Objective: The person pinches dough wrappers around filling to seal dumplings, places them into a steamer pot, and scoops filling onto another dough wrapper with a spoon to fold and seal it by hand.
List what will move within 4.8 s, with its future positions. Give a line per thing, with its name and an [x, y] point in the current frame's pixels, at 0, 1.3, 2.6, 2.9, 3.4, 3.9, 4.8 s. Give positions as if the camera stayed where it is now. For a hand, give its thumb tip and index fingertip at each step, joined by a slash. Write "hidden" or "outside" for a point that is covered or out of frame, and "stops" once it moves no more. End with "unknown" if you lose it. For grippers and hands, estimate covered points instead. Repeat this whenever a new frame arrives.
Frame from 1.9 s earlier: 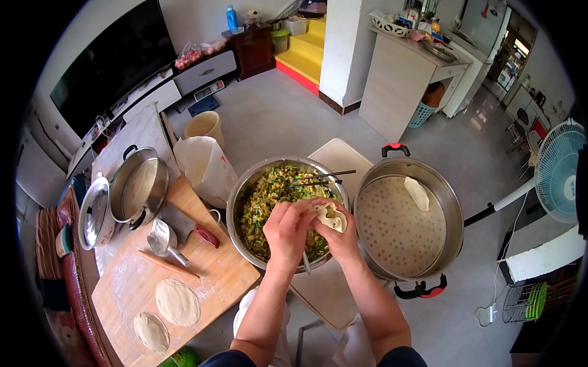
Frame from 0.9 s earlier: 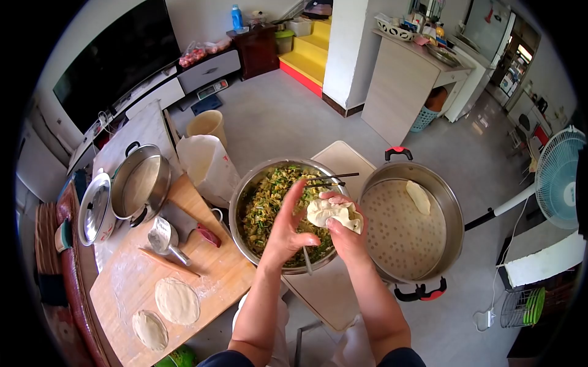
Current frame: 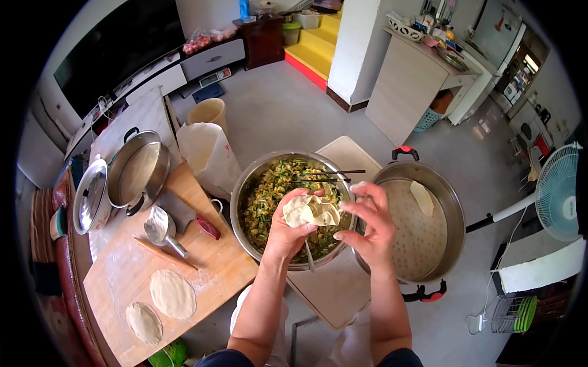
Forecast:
left hand: [316, 227]/[304, 189] [308, 222]/[302, 195] [316, 220]/[309, 191] [317, 222]/[310, 195] [318, 222]/[313, 199] [323, 228]/[315, 198] [327, 218]/[320, 196]
right hand: [331, 237]/[344, 204] [335, 220]/[337, 207] [336, 216]/[337, 206] [332, 220]/[330, 208] [332, 223]/[332, 210] [335, 214]/[341, 202] [336, 213]/[340, 199]

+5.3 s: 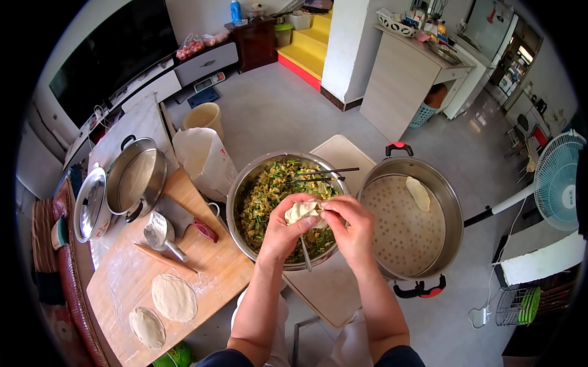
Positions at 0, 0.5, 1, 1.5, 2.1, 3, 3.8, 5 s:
left hand: [315, 218]/[312, 197] [318, 217]/[313, 196] [318, 220]/[314, 199] [316, 218]/[312, 199] [319, 225]/[312, 197] [320, 229]/[316, 201] [322, 235]/[318, 203] [320, 228]/[310, 189]
right hand: [325, 212]/[327, 204] [324, 211]/[327, 205] [324, 210]/[327, 204] [323, 211]/[326, 202] [323, 211]/[324, 203] [319, 216]/[320, 209] [315, 221]/[315, 210] [327, 210]/[326, 191]

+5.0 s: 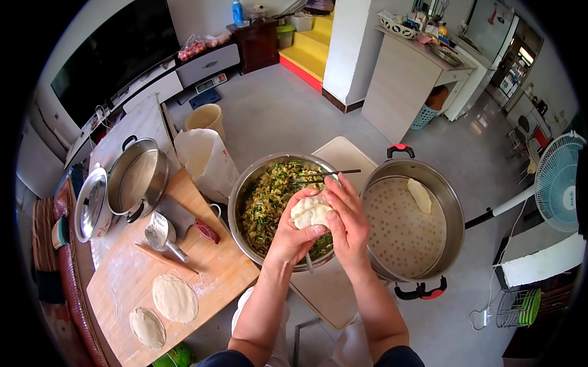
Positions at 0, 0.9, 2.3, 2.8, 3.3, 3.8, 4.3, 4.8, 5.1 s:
pleated dumpling: [311, 212] [331, 211] [281, 238] [183, 284] [196, 289] [180, 292] [167, 314] [171, 327] [174, 334]
left hand: [323, 229]/[313, 190] [304, 217]/[300, 192] [248, 245]/[236, 223] [148, 312]/[145, 306] [169, 301]/[166, 294] [159, 294]/[173, 278] [149, 301]/[163, 291] [150, 311]/[168, 301] [150, 317]/[168, 305]
right hand: [329, 212]/[328, 192] [371, 195]/[328, 186] [278, 253]/[278, 217] [182, 292]/[179, 275] [202, 298]/[187, 282] [180, 302]/[175, 282] [166, 315]/[153, 301] [167, 323]/[159, 321] [176, 337]/[157, 327]

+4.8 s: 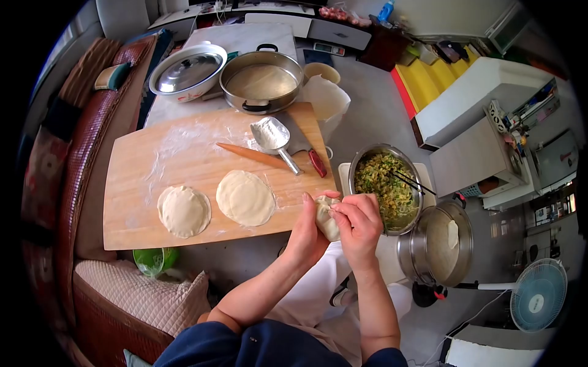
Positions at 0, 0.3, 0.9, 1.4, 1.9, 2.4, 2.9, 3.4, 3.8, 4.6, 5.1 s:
pleated dumpling: [328, 217] [347, 224] [394, 247] [423, 260] [428, 265] [429, 263] [434, 257] [434, 247] [443, 248] [453, 237] [455, 254]
left hand: [300, 195]/[335, 195] [313, 200]/[348, 198] [376, 223]/[396, 216] [426, 279]/[430, 235] [429, 283]/[436, 240] [398, 239]/[431, 231] [405, 232]/[433, 229] [400, 217]/[434, 217] [414, 225]/[442, 221] [431, 214]/[444, 218] [447, 215]/[443, 196]
right hand: [332, 212]/[336, 206] [348, 225]/[355, 209] [394, 241]/[404, 231] [427, 264]/[440, 256] [429, 271]/[447, 261] [433, 269]/[449, 259] [431, 257]/[447, 248] [445, 264]/[460, 253] [442, 257]/[450, 257] [440, 244]/[456, 222] [459, 251]/[458, 246]

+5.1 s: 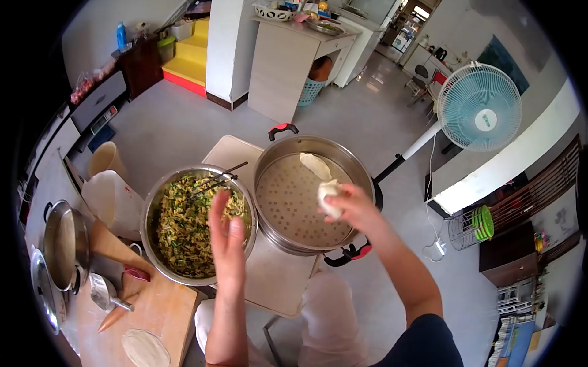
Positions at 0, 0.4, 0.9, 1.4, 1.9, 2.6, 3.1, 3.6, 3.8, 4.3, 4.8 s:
pleated dumpling: [330, 198] [344, 181] [340, 184] hidden hidden hidden [342, 187] stops
round dough wrapper: [146, 350] [146, 350] [146, 350] [146, 350] [146, 350] [146, 346] [147, 346] [172, 330] [169, 293] [147, 260] [150, 253]
metal spoon: hidden [222, 258] [222, 258] [222, 258] [222, 258] [222, 258] [222, 258] [222, 258] [222, 258] [221, 254] [218, 234]
left hand: [238, 218]/[219, 192] [180, 207]/[168, 189] [161, 211]/[152, 193] [128, 287]/[118, 273] [138, 355]/[133, 351] [141, 357]/[139, 357] [141, 357]/[139, 353] [152, 331]/[153, 327] [132, 313]/[138, 299] [126, 266]/[127, 248] [126, 259]/[133, 239]
right hand: [327, 199]/[325, 186] [338, 183]/[346, 178] [341, 188]/[341, 174] [344, 186]/[341, 172] [277, 253]/[268, 240] [204, 324]/[193, 315] [170, 354]/[161, 344] [158, 331]/[150, 327] [148, 294]/[141, 284] [230, 257]/[222, 257] [219, 234]/[215, 234]

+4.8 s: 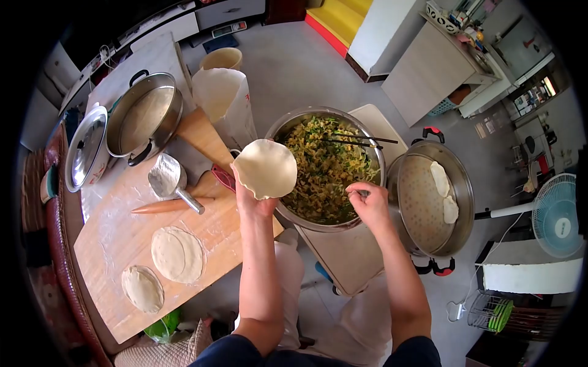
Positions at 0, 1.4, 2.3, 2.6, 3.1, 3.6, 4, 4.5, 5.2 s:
round dough wrapper: [266, 169] [296, 165] [279, 162] [272, 162] [269, 163] [269, 162] [277, 162] [287, 163] [293, 163]
metal spoon: [354, 191] [332, 163] [357, 176] [349, 187] [338, 175] [342, 183] [337, 177] [341, 158] [334, 163]
left hand: [233, 162]/[257, 146] [257, 153]/[290, 138] [243, 154]/[269, 134] [237, 155]/[263, 134] [233, 156]/[255, 134] [232, 156]/[255, 135] unknown
right hand: [353, 191]/[349, 189] [347, 176]/[340, 166] [368, 184]/[363, 177] [348, 186]/[343, 185] [351, 179]/[344, 173] [344, 182]/[338, 179] [348, 179]/[341, 173] [360, 167]/[351, 158] [353, 177]/[346, 169]

